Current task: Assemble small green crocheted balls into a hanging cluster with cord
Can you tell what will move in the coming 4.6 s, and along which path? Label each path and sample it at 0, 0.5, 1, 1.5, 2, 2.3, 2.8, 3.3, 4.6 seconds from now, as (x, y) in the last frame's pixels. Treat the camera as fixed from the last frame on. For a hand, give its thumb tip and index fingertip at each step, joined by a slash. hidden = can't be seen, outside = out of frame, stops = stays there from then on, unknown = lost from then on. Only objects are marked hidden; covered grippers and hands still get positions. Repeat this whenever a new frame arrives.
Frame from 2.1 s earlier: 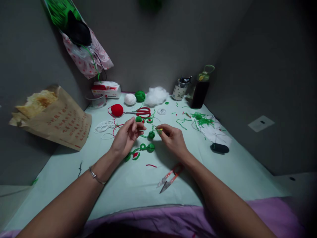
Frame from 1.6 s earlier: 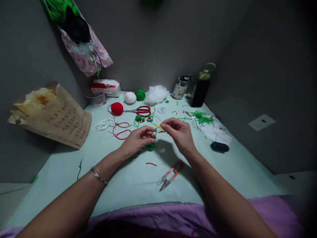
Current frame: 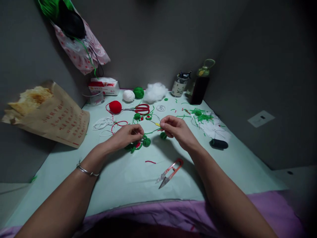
green crocheted ball cluster with cord: (142, 142) (144, 137) (147, 149) (148, 141) (151, 140) (152, 139) (152, 137) (152, 135) (153, 138)
left hand: (144, 138)/(144, 137) (150, 129)/(147, 129) (152, 138)/(152, 138) (149, 132)/(149, 128) (151, 136)/(155, 132) (151, 135)/(154, 130) (152, 136)/(153, 130) (152, 136)/(155, 129) (153, 137)/(156, 130)
right hand: (160, 123)/(162, 125) (150, 134)/(153, 135) (160, 123)/(164, 125) (152, 138)/(154, 140) (159, 129)/(161, 130) (163, 124)/(164, 125) (158, 128)/(159, 130) (157, 127)/(158, 127) (154, 131)/(154, 133)

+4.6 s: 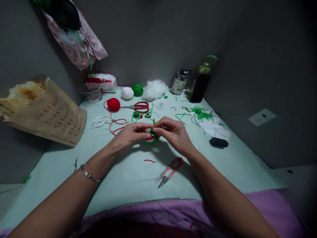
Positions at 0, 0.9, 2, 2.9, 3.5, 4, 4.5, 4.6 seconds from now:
green crocheted ball cluster with cord: (152, 136) (151, 138) (153, 134) (153, 135) (152, 135) (152, 134) (146, 135) (146, 135)
left hand: (152, 136)/(155, 128) (152, 131)/(154, 126) (153, 136)/(154, 124) (152, 135)/(153, 124) (152, 134)/(154, 123) (151, 129)/(151, 123) (150, 125)/(146, 123) (150, 126)/(145, 125)

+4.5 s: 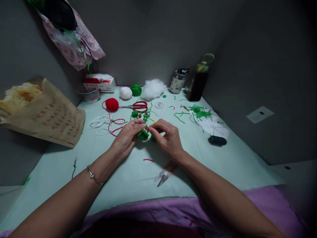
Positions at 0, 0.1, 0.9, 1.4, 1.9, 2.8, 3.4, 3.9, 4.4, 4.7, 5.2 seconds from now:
green crocheted ball cluster with cord: (144, 135) (145, 135) (146, 141) (149, 141) (153, 153) (143, 130) (145, 133) (149, 134) (153, 138) (151, 138) (148, 136)
metal yarn needle: hidden hidden hidden (155, 122) (163, 117) (164, 111) (155, 124) (161, 114) (170, 106) stops
left hand: (148, 125)/(144, 123) (148, 125)/(143, 124) (152, 138)/(147, 129) (153, 139)/(149, 133) (156, 144)/(155, 143) (143, 119)/(147, 125) (149, 124)/(151, 128) (152, 132)/(153, 132) (154, 137)/(158, 131) (152, 136)/(153, 133) (151, 130)/(148, 132)
right hand: (150, 128)/(150, 133) (149, 128)/(149, 134) (150, 135)/(144, 136) (154, 126)/(155, 128) (164, 116)/(166, 120) (164, 115)/(164, 115) (152, 127)/(155, 126) (160, 116)/(163, 118) (169, 110)/(170, 111) stops

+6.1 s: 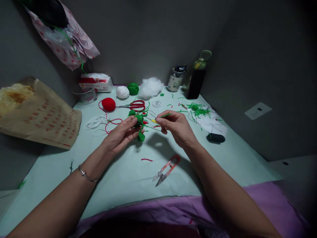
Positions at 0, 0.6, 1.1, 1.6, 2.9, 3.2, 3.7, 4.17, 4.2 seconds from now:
green crocheted ball cluster with cord: (140, 128) (139, 130) (141, 130) (142, 132) (148, 142) (150, 143) (150, 143) (142, 132) (142, 132)
metal yarn needle: (154, 115) (149, 127) (149, 125) (147, 124) hidden (161, 116) (170, 105) (150, 121) (150, 120)
left hand: (138, 119)/(139, 118) (140, 120)/(139, 120) (143, 123)/(143, 117) (143, 122)/(144, 116) (153, 134)/(153, 135) (155, 134)/(156, 136) (151, 134)/(155, 134) (145, 125)/(144, 120) (145, 125)/(144, 120)
right hand: (156, 119)/(158, 121) (149, 128)/(151, 131) (149, 126)/(150, 128) (149, 127)/(147, 126) (150, 129)/(151, 131) (157, 115)/(159, 120) (170, 109)/(170, 109) (154, 123)/(152, 126) (153, 124)/(151, 126)

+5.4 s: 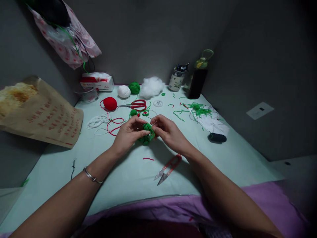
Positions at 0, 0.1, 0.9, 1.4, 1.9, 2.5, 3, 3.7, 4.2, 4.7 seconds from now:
green crocheted ball cluster with cord: (147, 134) (146, 134) (150, 142) (146, 133) (144, 132) (146, 133) (143, 132) (145, 139) (147, 142) (147, 142)
metal yarn needle: hidden hidden (172, 106) (152, 120) (150, 126) (149, 127) (150, 127) hidden hidden hidden
left hand: (151, 132)/(145, 125) (151, 132)/(148, 126) (156, 139)/(156, 134) (148, 127)/(147, 120) (147, 129)/(145, 121) (149, 131)/(146, 123) (147, 127)/(146, 120) (153, 137)/(153, 131) (154, 138)/(153, 135) (154, 134)/(149, 132)
right hand: (152, 127)/(152, 127) (152, 126)/(151, 126) (169, 109)/(173, 113) (156, 122)/(155, 124) (155, 128)/(153, 131) (150, 129)/(151, 131) (152, 129)/(149, 129) (151, 131)/(151, 133) (152, 126)/(153, 128) (151, 123)/(153, 125)

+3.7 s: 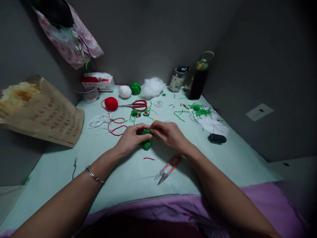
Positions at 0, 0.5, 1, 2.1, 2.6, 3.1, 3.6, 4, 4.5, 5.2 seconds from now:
green crocheted ball cluster with cord: (147, 139) (149, 141) (148, 142) (146, 140) (149, 146) (146, 142) (149, 144) (145, 136) (147, 138) (150, 140)
orange thread snips: (169, 169) (169, 169) (169, 169) (169, 169) (169, 169) (169, 169) (169, 169) (166, 173) (170, 136) (160, 134)
left hand: (154, 137)/(154, 131) (155, 138)/(155, 135) (155, 134)/(150, 132) (151, 130)/(149, 129) (157, 136)/(154, 135) (152, 129)/(148, 130) (155, 135)/(154, 133) (146, 125)/(149, 121) (151, 135)/(154, 123) (153, 138)/(158, 126)
right hand: (153, 131)/(152, 133) (154, 126)/(154, 128) (153, 123)/(154, 125) (151, 127)/(153, 130) (161, 116)/(164, 119) (151, 129)/(150, 129) (152, 122)/(156, 122) (170, 160)/(165, 156) (173, 142)/(168, 143) (161, 135)/(161, 142)

